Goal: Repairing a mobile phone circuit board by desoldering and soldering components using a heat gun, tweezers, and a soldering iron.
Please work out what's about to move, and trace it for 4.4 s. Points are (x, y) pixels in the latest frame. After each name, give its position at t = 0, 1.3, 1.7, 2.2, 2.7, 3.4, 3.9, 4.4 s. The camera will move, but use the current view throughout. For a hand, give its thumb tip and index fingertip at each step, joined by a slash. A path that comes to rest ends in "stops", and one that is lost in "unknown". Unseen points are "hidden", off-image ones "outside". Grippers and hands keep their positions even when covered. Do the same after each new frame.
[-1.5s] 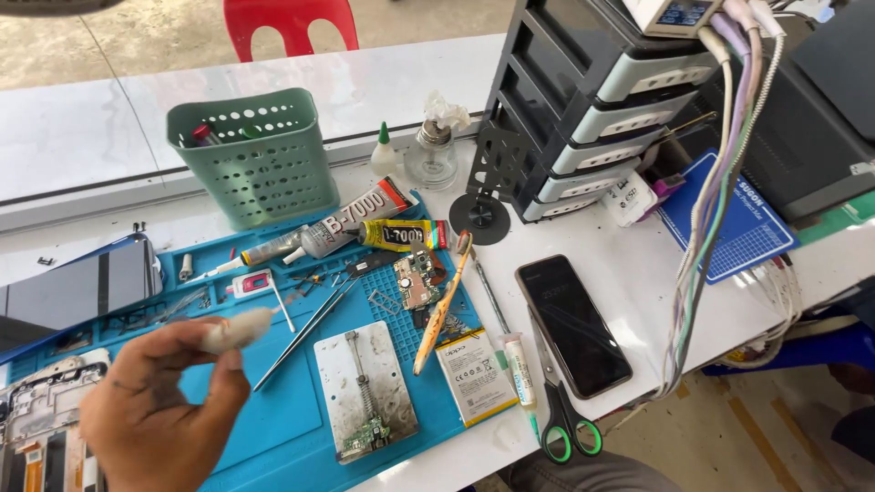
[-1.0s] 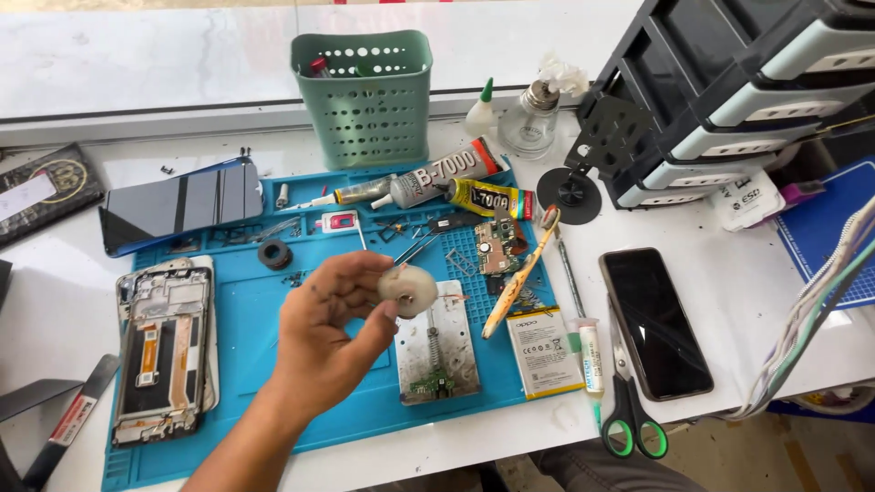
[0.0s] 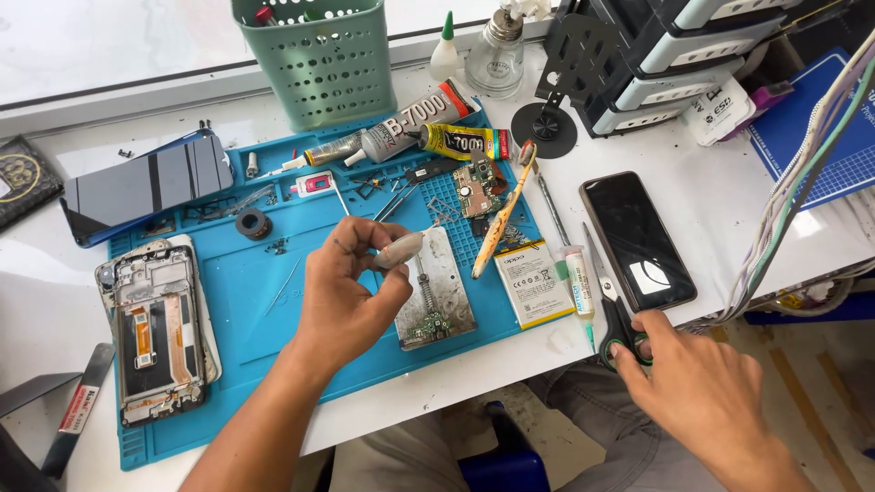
translucent spool of copper desoldering wick: (398, 251) (428, 276) (426, 277) (428, 280) (433, 281) (434, 273) (439, 282) (440, 287)
black and green scissors: (611, 306) (604, 432) (600, 416) (601, 391) (593, 387) (504, 387) (504, 377) (502, 379)
left hand: (403, 270)/(390, 253) (426, 287)/(420, 267) (424, 288)/(420, 265) (425, 290)/(424, 268) (431, 293)/(428, 267) (435, 293)/(428, 254) (438, 299)/(433, 263) (435, 302)/(438, 265)
right hand: (619, 350)/(643, 326) (613, 491)/(588, 468) (605, 468)/(583, 446) (607, 442)/(584, 422) (598, 441)/(576, 418) (515, 449)/(486, 413) (507, 437)/(489, 404) (507, 437)/(490, 402)

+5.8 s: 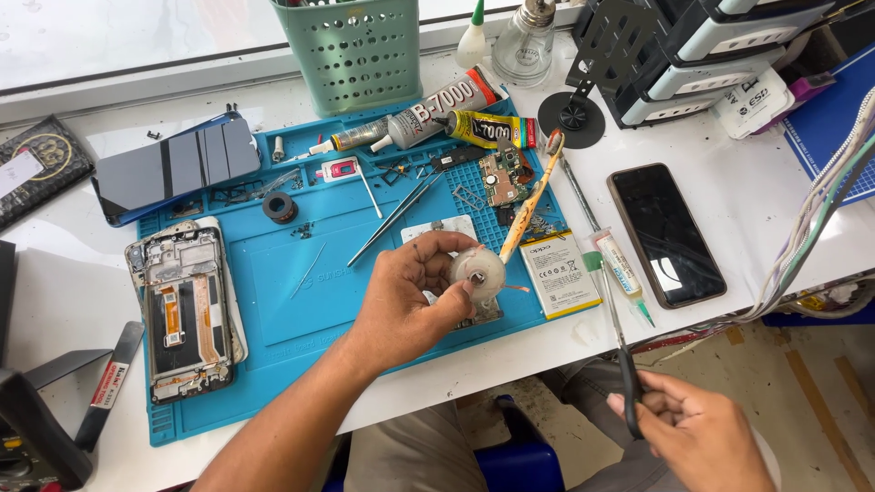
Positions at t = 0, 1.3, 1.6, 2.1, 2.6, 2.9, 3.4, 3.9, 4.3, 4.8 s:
translucent spool of copper desoldering wick: (477, 275) (476, 273) (473, 270) (474, 268) (473, 269) (471, 266) stops
black and green scissors: (623, 350) (616, 314) stops
left hand: (468, 288)/(477, 250) (467, 286)/(476, 250) (465, 287)/(471, 240) (465, 285)/(472, 240) (466, 286)/(473, 241) (463, 285)/(467, 240) (460, 278)/(464, 238) (466, 280)/(467, 239) (459, 273)/(462, 225) (467, 274)/(466, 233)
right hand: (618, 403)/(621, 381) (592, 266)/(583, 245) (561, 226)/(555, 223) (556, 208)/(554, 209) (558, 213)/(549, 213) (565, 203)/(554, 202) (706, 255)/(676, 240) (817, 416)/(819, 404) (861, 457)/(865, 456) (784, 367)/(793, 367)

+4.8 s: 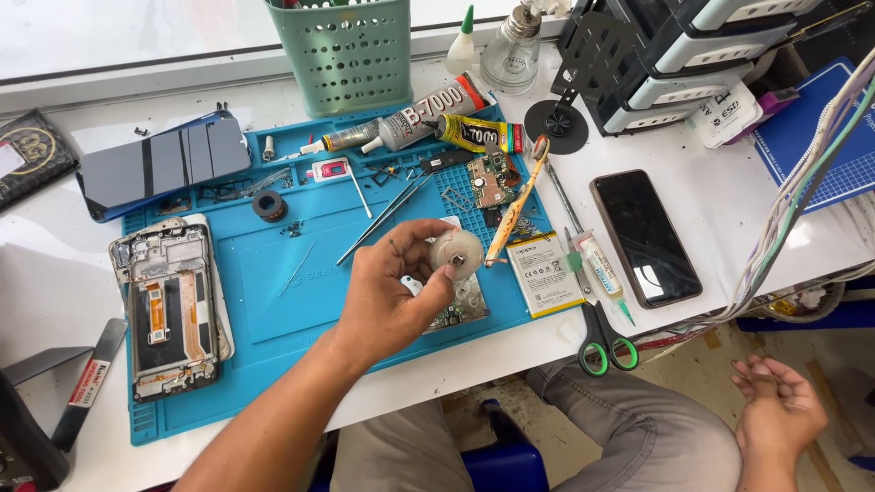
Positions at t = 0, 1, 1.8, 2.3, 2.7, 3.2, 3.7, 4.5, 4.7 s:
translucent spool of copper desoldering wick: (457, 256) (456, 262) (433, 236) (442, 256) (441, 265) (447, 287) (441, 289) (457, 293) (457, 293)
left hand: (454, 270)/(453, 230) (455, 281)/(445, 262) (444, 259)/(423, 212) (463, 274)/(448, 222) (471, 284)/(452, 232) (457, 298)/(478, 254) (444, 308)/(466, 267) (479, 307)/(476, 271) (476, 311)/(475, 270)
right hand: (758, 365)/(766, 365) (779, 348)/(792, 347) (471, 236)/(463, 229) (483, 241)/(475, 247) (491, 258)/(483, 276) (482, 278)/(471, 289) (471, 283)/(476, 303) (481, 280)/(482, 307) (484, 275)/(475, 302)

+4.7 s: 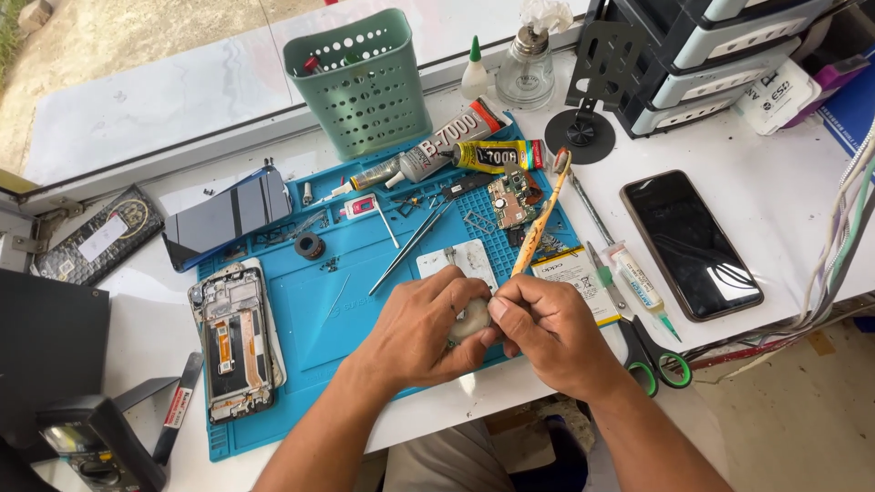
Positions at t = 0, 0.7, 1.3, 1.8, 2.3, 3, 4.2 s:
translucent spool of copper desoldering wick: (472, 321) (462, 321) (457, 318) (458, 320) (453, 319) stops
left hand: (490, 338)/(491, 297) (489, 338)/(488, 299) (479, 329)/(480, 293) (476, 316)/(486, 292) (474, 310)/(482, 300) (477, 319)/(474, 310) (481, 314)/(479, 304)
right hand: (496, 302)/(491, 329) (501, 296)/(501, 318) (494, 304)/(488, 326) (488, 310)/(485, 328) (493, 299)/(492, 312) stops

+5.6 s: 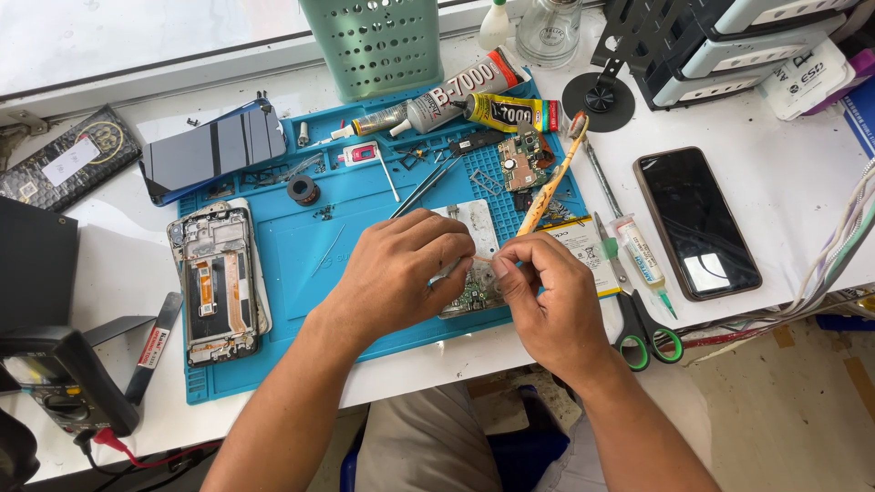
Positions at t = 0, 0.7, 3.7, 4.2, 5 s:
translucent spool of copper desoldering wick: (443, 271) (442, 273) (442, 265) (417, 311) (425, 308)
soldering iron with green grip: hidden hidden hidden (575, 338) (558, 327)
left hand: (475, 256)/(474, 255) (472, 267)/(464, 265) (462, 249)/(458, 249) (439, 294)/(427, 302) (444, 295)/(437, 298)

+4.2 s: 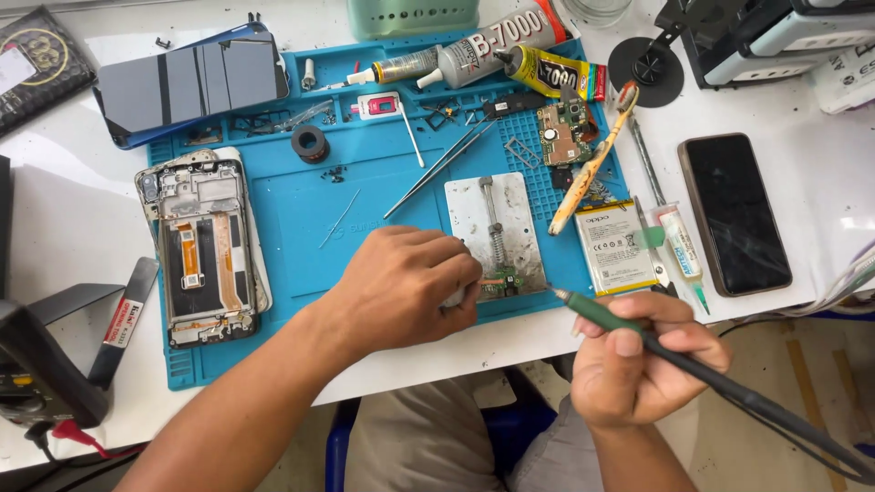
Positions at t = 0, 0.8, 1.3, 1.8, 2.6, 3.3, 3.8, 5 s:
soldering iron with green grip: (643, 339) (614, 323) (607, 318) stops
right hand: (629, 332)/(670, 337) (601, 315)/(635, 323) (592, 309)/(628, 315) (588, 308)/(626, 314) (589, 305)/(626, 310) (588, 310)/(622, 319) stops

